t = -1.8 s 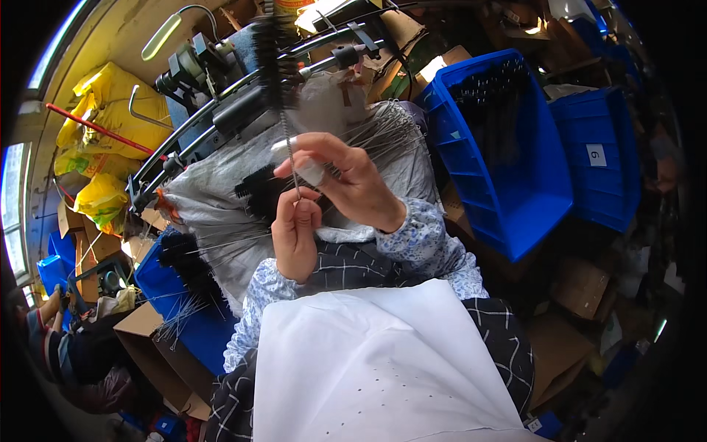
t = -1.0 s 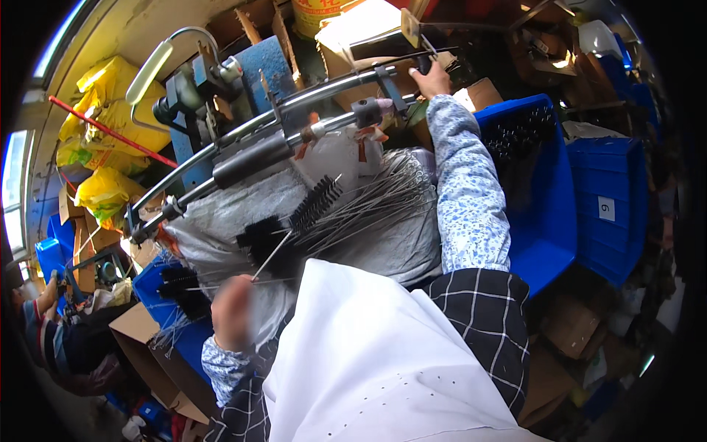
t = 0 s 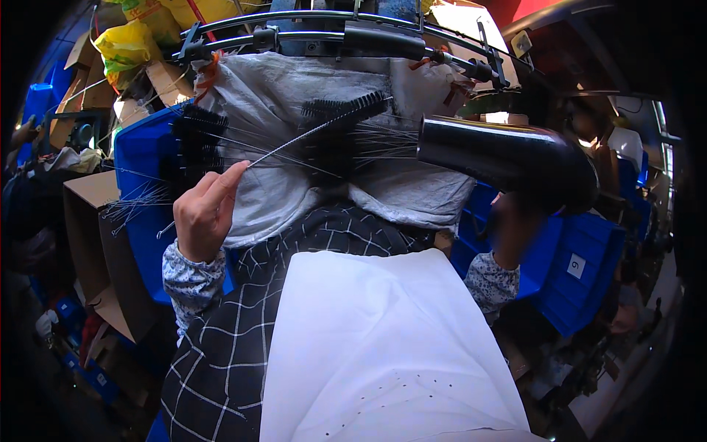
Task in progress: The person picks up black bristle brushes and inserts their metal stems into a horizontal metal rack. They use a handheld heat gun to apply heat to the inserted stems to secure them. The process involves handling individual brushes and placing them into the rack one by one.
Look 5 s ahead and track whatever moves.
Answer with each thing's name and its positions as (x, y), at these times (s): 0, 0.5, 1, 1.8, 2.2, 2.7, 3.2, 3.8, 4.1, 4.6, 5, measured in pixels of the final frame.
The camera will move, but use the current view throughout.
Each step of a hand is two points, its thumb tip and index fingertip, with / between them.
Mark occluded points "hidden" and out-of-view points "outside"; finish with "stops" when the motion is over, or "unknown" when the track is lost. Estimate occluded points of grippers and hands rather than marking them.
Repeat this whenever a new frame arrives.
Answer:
black handheld heat gun: (519, 161) (518, 155) (513, 162) (513, 168) (520, 166) (520, 161) (533, 165) (596, 159) (533, 90) (481, 40) (494, 34)
black bristle brush with wire stem: (307, 134) (306, 131) (315, 131) (320, 128) (315, 121) (314, 117) (327, 116) (322, 118) (294, 75) (288, 16) (284, 32)
left hand: (233, 179)/(243, 159) (231, 183)/(239, 164) (238, 182)/(247, 165) (240, 177)/(248, 160) (235, 174)/(235, 171) (235, 172)/(236, 171) (244, 168)/(243, 167) (252, 161)/(252, 158) (217, 135)/(216, 127) (204, 90)/(209, 79) (376, 94)/(373, 92)
right hand: (508, 190)/(512, 182) (497, 191)/(504, 186) (491, 198)/(512, 184) (502, 196)/(515, 183) (507, 191)/(515, 181) (508, 187)/(515, 178) (512, 189)/(519, 183) (562, 165)/(565, 165) (512, 105)/(512, 106) (484, 74)/(498, 77) (547, 110)/(553, 109)

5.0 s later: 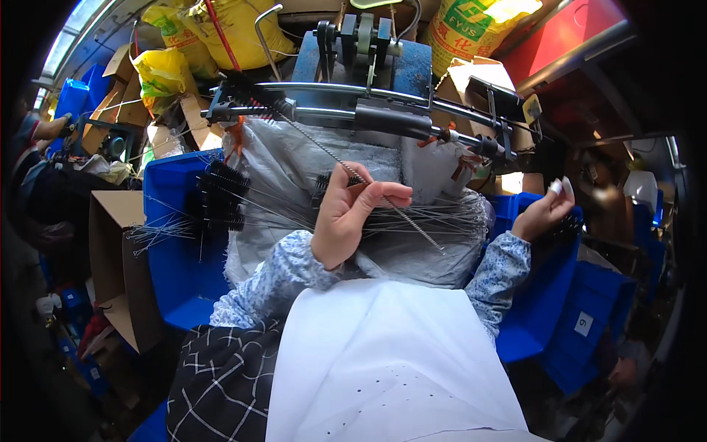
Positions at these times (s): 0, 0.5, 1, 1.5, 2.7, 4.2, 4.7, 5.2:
black bristle brush with wire stem: (294, 124) (315, 166) (405, 154) (398, 151) (394, 149) (427, 83) (419, 73) (419, 62)
left hand: (372, 187)/(370, 184) (413, 228)/(404, 189) (269, 159)/(262, 140) (261, 162)/(255, 153) (252, 169)/(254, 154) (205, 192)/(201, 188) (209, 203)/(209, 205) (185, 201)/(190, 200)
right hand: (551, 179)/(557, 176) (364, 200)/(364, 177) (456, 163)/(452, 146) (444, 161)/(447, 139) (443, 156)/(445, 131) (424, 83)/(423, 69) (414, 73)/(412, 61) (411, 69)/(412, 53)

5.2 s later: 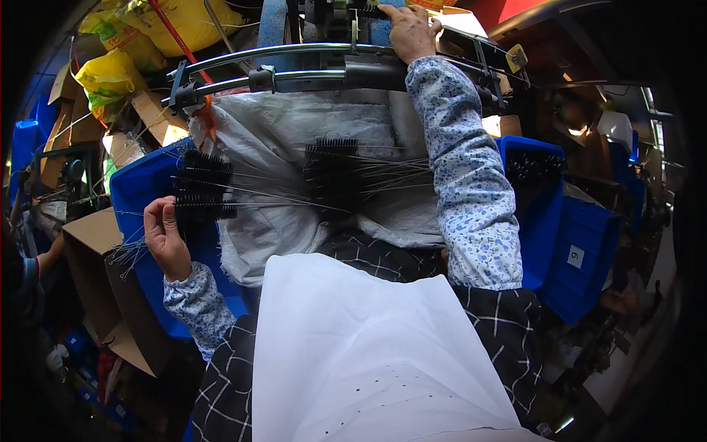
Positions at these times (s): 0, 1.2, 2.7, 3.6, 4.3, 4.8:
black bristle brush with wire stem: (395, 13) (369, 14) hidden hidden hidden hidden
black bristle brush with wire stem: (236, 204) (185, 223) (400, 25) (401, 13) (352, 7) (414, 14)
black bristle brush with wire stem: hidden (234, 188) (231, 190) (177, 217) (176, 225) (175, 212)
left hand: (164, 207)/(169, 203) (100, 242)/(101, 223) (166, 181)/(171, 180) (111, 219)/(93, 211) (109, 225)/(90, 219) (99, 221)/(98, 205)
right hand: (388, 21)/(387, 5) (377, 28)/(386, 11) (396, 22)/(394, 15) (399, 33)/(408, 15) (357, 23)/(367, 8) (419, 26)/(425, 16)

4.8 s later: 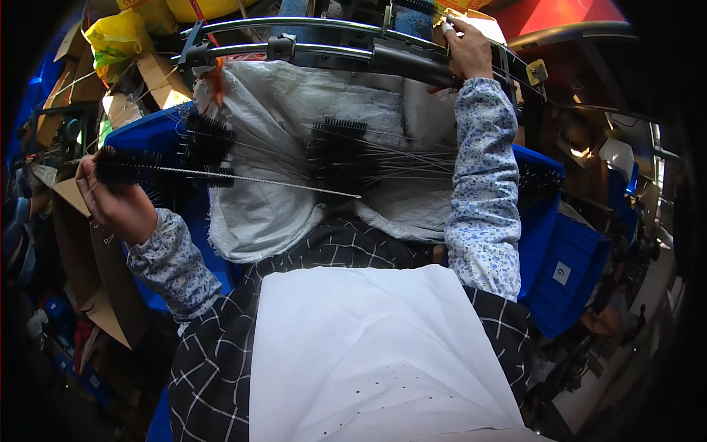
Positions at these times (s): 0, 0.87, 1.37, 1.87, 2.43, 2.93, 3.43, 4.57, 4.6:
black bristle brush with wire stem: (170, 169) (420, 27) (433, 21) (445, 15) (424, 7) outside (451, 16) hidden hidden
black bristle brush with wire stem: hidden (236, 139) (232, 143) (125, 184) (132, 186) (151, 176) (167, 149) (436, 23) (436, 23)
left hand: (90, 170)/(91, 153) (200, 103)/(197, 98) (169, 123)/(175, 126) (55, 213)/(53, 206) (55, 218)/(60, 195) (70, 196)/(70, 182) (84, 170)/(84, 155) (182, 137)/(182, 145) (182, 136)/(183, 143)
right hand: (447, 25)/(455, 17) (416, 33)/(418, 19) (432, 19)/(432, 11) (445, 27)/(457, 10) (421, 23)/(434, 8) (386, 10)/outside (454, 24)/(458, 17) (431, 21)/(431, 11) (430, 21)/(431, 11)

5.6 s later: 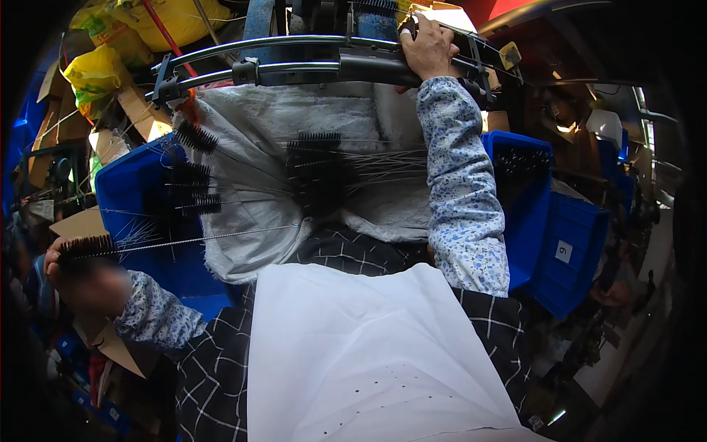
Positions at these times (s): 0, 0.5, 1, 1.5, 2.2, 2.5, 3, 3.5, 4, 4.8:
black handheld heat gun: (475, 46) (475, 46) (475, 46) (475, 46) (475, 46) (475, 46) (475, 46) (475, 46) (459, 46) (553, 186)
black bristle brush with wire stem: (407, 12) (379, 5) outside (402, 11) (464, 40) (462, 46) (480, 68) (374, 108) (303, 104) (347, 153)
black bristle brush with wire stem: (126, 250) (127, 252) (134, 245) (132, 226) (153, 203) (146, 217) (154, 227) (249, 182) stops
left hand: (55, 273)/(56, 250) (54, 280)/(54, 261) (55, 269)/(58, 246) (64, 248)/(63, 227) (78, 210)/(76, 198) (66, 238)/(72, 218) (89, 242)/(95, 226) (351, 199)/(357, 178) (285, 183)/(289, 180) (285, 214)/(287, 212)
right hand: (404, 31)/(417, 13) (381, 23)/(391, 7) (349, 15)/(353, 1) (402, 24)/(410, 10) (500, 70)/(494, 52) (500, 79)/(499, 58) (503, 116)/(508, 85) (447, 144)/(455, 121) (457, 72)/(471, 73) (538, 209)/(541, 211)

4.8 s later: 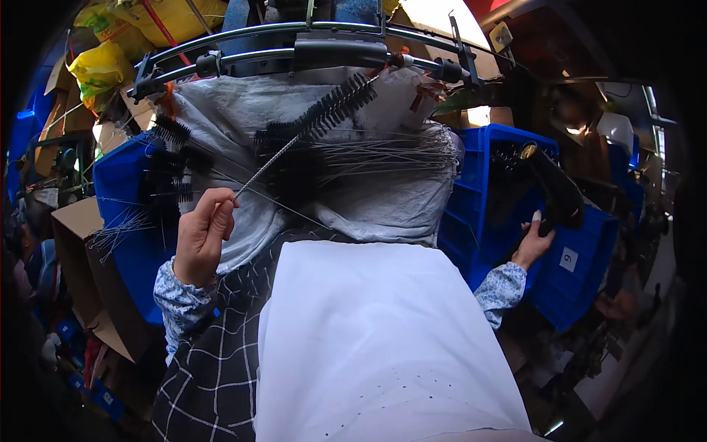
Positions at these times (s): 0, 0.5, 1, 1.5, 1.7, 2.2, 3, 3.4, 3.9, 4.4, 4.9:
black handheld heat gun: (556, 186) (545, 218) (535, 200) (529, 190) (522, 183) (514, 187) (608, 177) (531, 96) (462, 33) (452, 19) (452, 19)
black bristle brush with wire stem: (297, 139) (289, 159) (283, 164) (292, 169) (287, 166) (289, 165) (202, 126) (133, 128) (200, 96) (288, 92) (334, 59)
left hand: (229, 203)/(234, 201) (214, 226)/(214, 213) (209, 234)/(206, 221) (214, 228)/(214, 218) (213, 227)/(213, 215) (213, 224)/(211, 213) (193, 214)/(209, 208) (197, 176)/(205, 173) (302, 88)/(301, 92) (386, 108)/(379, 103) (208, 120)/(218, 100)
right hand: (537, 212)/(542, 214) (530, 244)/(540, 229) (511, 232)/(535, 215) (507, 226)/(522, 213) (504, 219)/(519, 207) (501, 217)/(520, 205) (563, 192)/(578, 190) (514, 120)/(523, 116) (474, 72)/(486, 70) (393, 99)/(406, 68) (370, 72)/(359, 60)

